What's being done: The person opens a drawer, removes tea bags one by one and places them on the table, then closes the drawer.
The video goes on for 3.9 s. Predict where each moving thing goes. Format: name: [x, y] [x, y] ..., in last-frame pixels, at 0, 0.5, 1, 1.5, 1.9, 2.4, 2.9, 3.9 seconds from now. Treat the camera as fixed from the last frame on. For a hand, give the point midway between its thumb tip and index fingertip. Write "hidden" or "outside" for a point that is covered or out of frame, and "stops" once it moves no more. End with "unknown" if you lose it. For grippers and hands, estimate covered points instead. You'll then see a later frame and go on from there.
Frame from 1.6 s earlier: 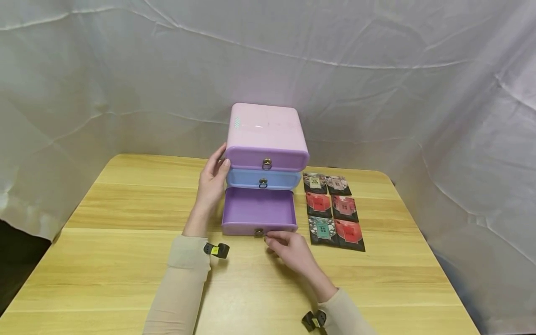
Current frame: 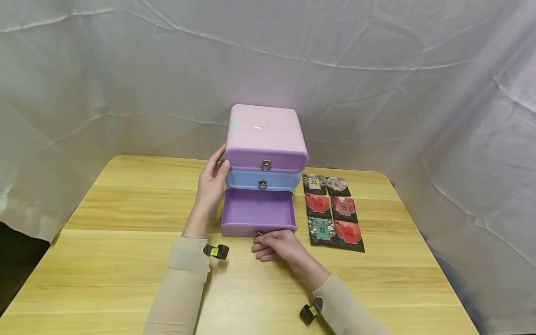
purple drawer with ring pull: [259, 214] [259, 214] [259, 212] [259, 207] [259, 204] [260, 201] [260, 198] [260, 195]
right hand: [258, 241] [258, 241] [260, 237] [260, 229] [260, 223] [259, 216] [260, 209] [260, 203]

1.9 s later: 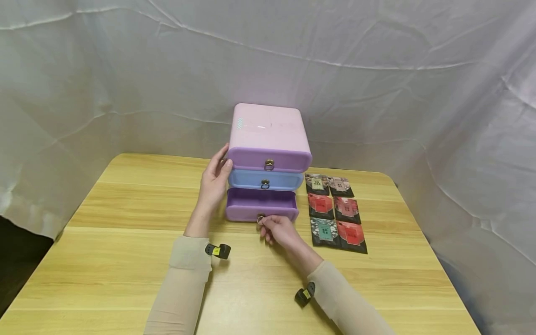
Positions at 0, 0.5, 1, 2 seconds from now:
right hand: [262, 223] [261, 216] [262, 209] [262, 203]

